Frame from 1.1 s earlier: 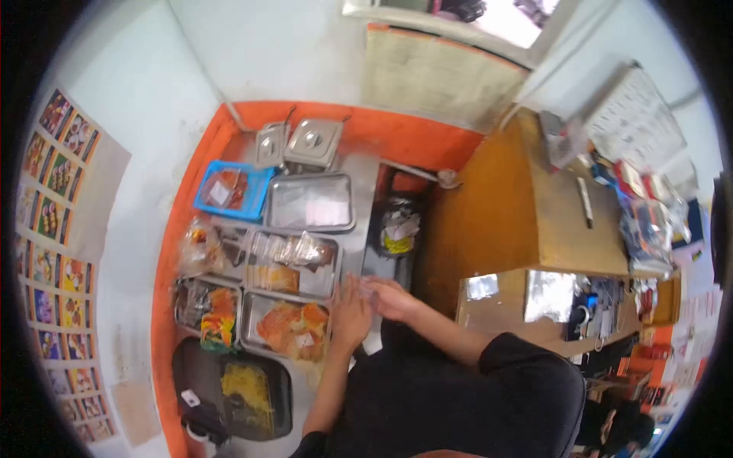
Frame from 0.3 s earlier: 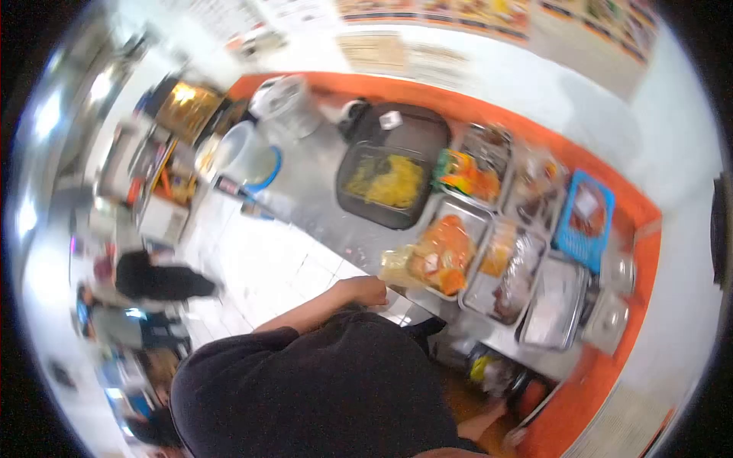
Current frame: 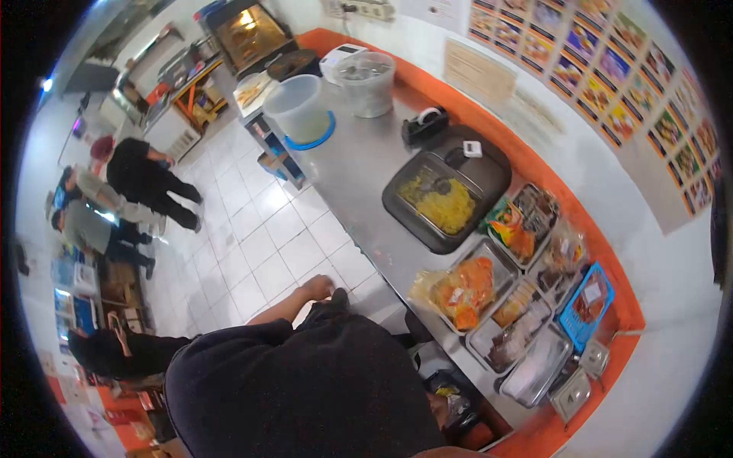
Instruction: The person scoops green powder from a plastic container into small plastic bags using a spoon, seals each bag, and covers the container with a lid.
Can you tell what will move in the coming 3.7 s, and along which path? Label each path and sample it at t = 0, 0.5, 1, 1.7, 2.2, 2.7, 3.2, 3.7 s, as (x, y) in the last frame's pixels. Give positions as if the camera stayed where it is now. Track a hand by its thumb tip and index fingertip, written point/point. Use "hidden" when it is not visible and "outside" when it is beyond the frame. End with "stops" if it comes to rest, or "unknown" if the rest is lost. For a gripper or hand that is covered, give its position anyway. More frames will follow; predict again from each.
translucent plastic tub of green powder: (298, 109) (298, 109) (298, 109) (300, 107) (279, 68) (278, 87) (293, 97) (298, 102)
round blue ribbed lid: (312, 133) (312, 133) (312, 133) (312, 133) (310, 130) (314, 130) (294, 82) (284, 82)
left hand: (331, 294)/(331, 290) (278, 304)/(275, 306) (237, 294)/(241, 297) (267, 106)/(266, 109) (243, 75)/(248, 74) (250, 91)/(252, 89) (265, 85)/(270, 89) (268, 84)/(270, 86)
right hand: (436, 362)/(434, 363) (352, 289)/(360, 294) (317, 171)/(318, 174) (328, 146)/(334, 148) (322, 137)/(330, 140) (339, 130)/(346, 129) (317, 73)/(325, 71) (311, 77)/(317, 73)

